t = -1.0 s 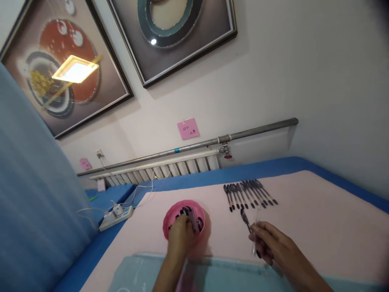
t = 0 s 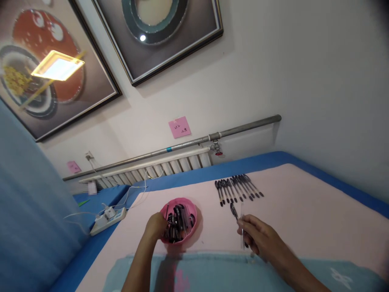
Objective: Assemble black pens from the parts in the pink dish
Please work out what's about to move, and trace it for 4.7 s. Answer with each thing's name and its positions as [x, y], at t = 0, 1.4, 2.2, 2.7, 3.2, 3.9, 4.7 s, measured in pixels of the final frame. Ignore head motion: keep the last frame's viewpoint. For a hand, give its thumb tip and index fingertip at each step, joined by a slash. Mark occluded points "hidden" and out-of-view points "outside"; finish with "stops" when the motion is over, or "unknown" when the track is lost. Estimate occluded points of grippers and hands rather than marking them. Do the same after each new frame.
clear pen barrel: [243, 226] [220, 256] [218, 256] [213, 237] [226, 245] [233, 230] [236, 231]
thin pen refill: [167, 213] [195, 231] [197, 234] [207, 226] [224, 235] [234, 224] [241, 227]
left hand: [172, 220]/[169, 216] [198, 228]/[192, 229] [199, 228]/[193, 230] [211, 236]/[209, 234] [163, 225]/[166, 223] [178, 216]/[180, 214] [218, 248]/[215, 248]
right hand: [237, 219]/[240, 230] [221, 264]/[222, 272] [222, 265]/[223, 273] [218, 254]/[222, 263] [219, 238]/[227, 252] [228, 225]/[231, 234] [232, 228]/[231, 232]

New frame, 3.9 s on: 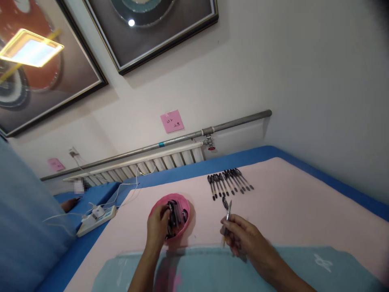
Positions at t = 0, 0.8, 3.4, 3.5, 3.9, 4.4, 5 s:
clear pen barrel: [227, 224] [230, 225] [227, 227] [228, 229] [227, 228] [221, 229] [216, 224]
thin pen refill: [228, 218] [234, 221] [231, 220] [230, 221] [225, 220] [218, 222] [215, 218]
black pen end plug: hidden [211, 244] [218, 250] [221, 251] [235, 254] hidden hidden
left hand: [171, 212]/[173, 210] [212, 244]/[209, 243] unknown
right hand: [222, 219]/[224, 228] [226, 223]/[225, 227] [220, 221]/[224, 232] [221, 221]/[224, 232] [219, 220]/[225, 235] [217, 226]/[211, 229] [211, 222]/[209, 228]

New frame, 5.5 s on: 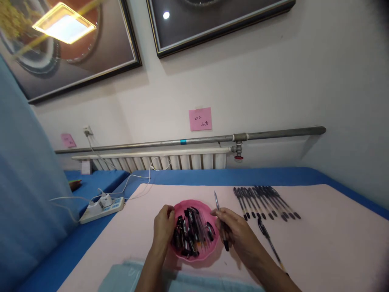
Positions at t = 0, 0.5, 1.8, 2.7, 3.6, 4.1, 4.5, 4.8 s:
clear pen barrel: [221, 221] [225, 217] [205, 235] [204, 233] [209, 229] [215, 223] stops
black pen end plug: [227, 246] [229, 238] hidden hidden hidden hidden hidden hidden
black pen grip sleeve: hidden hidden [191, 214] [192, 214] [201, 220] [206, 210] stops
left hand: [173, 210]/[177, 210] [180, 218]/[185, 216] [191, 211]/[188, 210] [192, 212]/[189, 211] [194, 214]/[194, 214] [184, 219]/[188, 220] [183, 218]/[188, 219] [186, 216]/[187, 219]
right hand: [217, 208]/[214, 215] [220, 207]/[219, 213] [202, 236]/[209, 248] [203, 234]/[209, 246] [205, 228]/[208, 237] [209, 220]/[214, 231] stops

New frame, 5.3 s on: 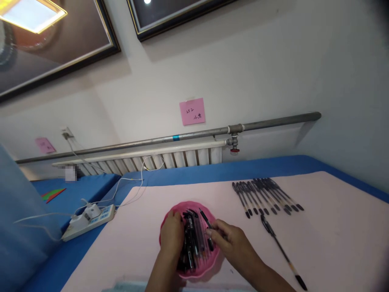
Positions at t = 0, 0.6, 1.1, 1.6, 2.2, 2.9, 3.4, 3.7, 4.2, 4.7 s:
clear pen barrel: [215, 231] [214, 235] [214, 239] [214, 241] [212, 243] [211, 243] [229, 228] [226, 228] [228, 224] [226, 224]
black pen end plug: hidden hidden hidden hidden hidden hidden [243, 255] [239, 253] [241, 247] [241, 249]
black pen grip sleeve: [204, 217] [202, 225] [201, 231] [199, 232] [199, 230] [199, 232] [216, 207] stops
left hand: [181, 220]/[184, 218] [189, 213]/[190, 211] [190, 221]/[191, 221] [193, 225]/[193, 225] [191, 213]/[193, 225] [186, 214]/[185, 222] [187, 220]/[188, 218] [179, 216]/[180, 213] [172, 223]/[177, 221] [174, 226]/[178, 229]
right hand: [208, 228]/[214, 239] [210, 234]/[206, 238] [212, 238]/[213, 250] [211, 241]/[215, 254] [205, 240]/[211, 256] [207, 243]/[209, 256] [221, 214]/[215, 222] [220, 215]/[214, 221] stops

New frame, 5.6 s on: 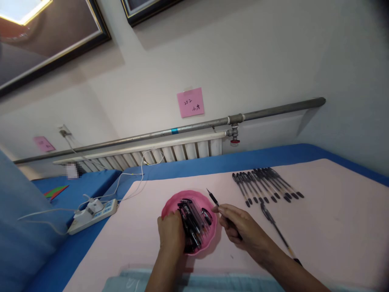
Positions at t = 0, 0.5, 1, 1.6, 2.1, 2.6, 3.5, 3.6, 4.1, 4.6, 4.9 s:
clear pen barrel: [226, 216] [213, 226] [214, 227] [212, 231] [210, 233] [209, 232] [209, 231] [210, 231] [210, 231] [208, 237] [223, 216]
black pen grip sleeve: [213, 198] [200, 219] [200, 220] [198, 222] [200, 222] [199, 220] [199, 220] [200, 219] [199, 221] [198, 223] [212, 203]
silver pen tip cone: hidden [186, 213] [188, 215] [189, 215] [193, 215] [193, 213] [193, 213] [194, 213] [193, 214] [193, 215] [207, 197]
left hand: [176, 216]/[179, 218] [187, 207]/[183, 208] [188, 211]/[186, 213] [189, 211]/[188, 207] [195, 210]/[193, 213] [194, 208]/[194, 212] [195, 210]/[195, 213] [195, 210]/[196, 208] [194, 208]/[196, 211] [192, 209]/[194, 210] [169, 205]/[168, 202]
right hand: [218, 207]/[217, 214] [208, 226]/[204, 231] [209, 226]/[204, 230] [206, 229]/[203, 238] [206, 228]/[203, 237] [206, 229]/[205, 240] [206, 229]/[206, 240] [207, 228]/[206, 239] [207, 229]/[204, 239] [205, 227]/[210, 238] [216, 209]/[218, 220]

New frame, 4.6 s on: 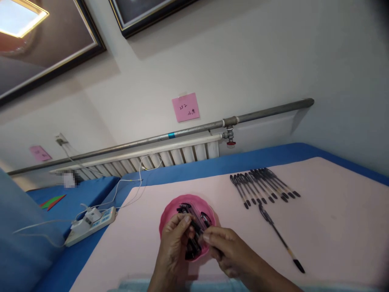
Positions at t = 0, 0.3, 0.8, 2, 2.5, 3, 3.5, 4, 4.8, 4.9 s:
clear pen barrel: [207, 242] [221, 219] [221, 217] hidden [212, 227] [216, 241] [271, 212] [291, 234] hidden hidden
black pen grip sleeve: [196, 228] [210, 207] [211, 204] hidden [202, 220] hidden hidden hidden hidden hidden
silver pen tip cone: [191, 220] [205, 200] [206, 197] hidden [193, 217] hidden hidden hidden hidden hidden
black pen cap: hidden hidden hidden [178, 219] [183, 219] [198, 234] [252, 197] [275, 216] hidden hidden
left hand: [190, 214]/[192, 215] [167, 210]/[166, 208] [173, 215]/[173, 213] [180, 222]/[184, 220] [184, 222]/[188, 215] [195, 234]/[202, 232] [193, 226]/[191, 212] [186, 225]/[187, 213] [159, 214]/[164, 214] [159, 214]/[164, 215]
right hand: [203, 232]/[209, 243] [214, 213]/[216, 224] [216, 211]/[218, 220] unknown

